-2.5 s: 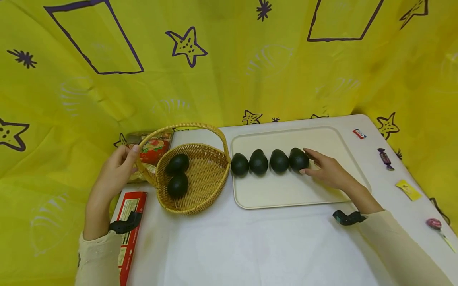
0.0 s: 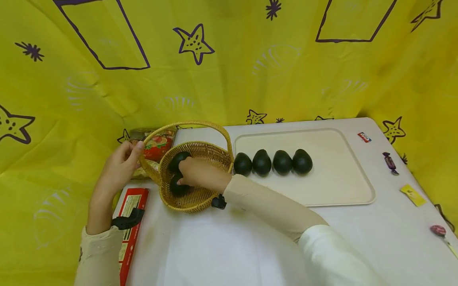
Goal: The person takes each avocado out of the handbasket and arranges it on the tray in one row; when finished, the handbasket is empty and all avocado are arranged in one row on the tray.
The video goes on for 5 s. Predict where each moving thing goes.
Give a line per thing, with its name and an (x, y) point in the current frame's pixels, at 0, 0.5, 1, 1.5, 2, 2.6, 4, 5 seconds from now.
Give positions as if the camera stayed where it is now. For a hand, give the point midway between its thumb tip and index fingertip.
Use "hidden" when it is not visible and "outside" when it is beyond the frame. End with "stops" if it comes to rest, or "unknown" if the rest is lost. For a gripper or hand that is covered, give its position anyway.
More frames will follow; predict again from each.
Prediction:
dark green avocado: (179, 185) (175, 186) (176, 184) (176, 185) (179, 182) (193, 168) (310, 148) (322, 159)
right hand: (184, 180) (180, 191) (181, 189) (183, 189) (185, 187) (195, 168) (317, 151) (327, 159)

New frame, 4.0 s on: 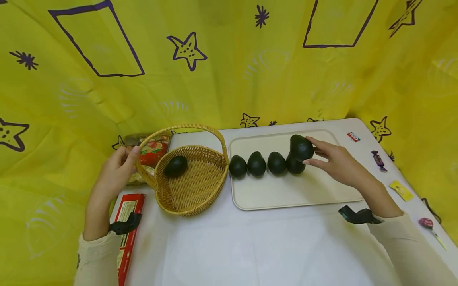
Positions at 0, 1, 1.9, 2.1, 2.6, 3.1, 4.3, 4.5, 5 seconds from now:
dark green avocado: (301, 148) (313, 158) stops
right hand: (308, 150) (319, 159) (311, 148) (295, 147) (236, 168) (194, 174) (181, 170) (179, 170) (181, 175)

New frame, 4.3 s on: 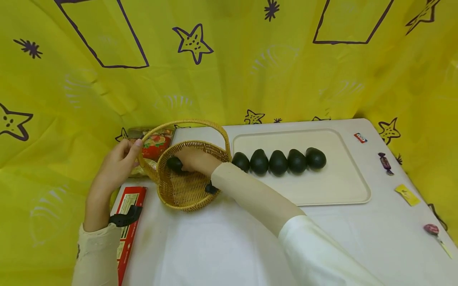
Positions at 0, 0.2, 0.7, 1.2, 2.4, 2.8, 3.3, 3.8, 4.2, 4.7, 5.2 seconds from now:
dark green avocado: (175, 164) (176, 164) (177, 166) (177, 166) (177, 167) (182, 167) (201, 166) (253, 151) (308, 143) (340, 153) (337, 157)
right hand: (183, 165) (182, 166) (183, 170) (185, 171) (179, 167) (185, 167) (207, 166) (262, 152) (317, 144) (348, 153) (344, 156)

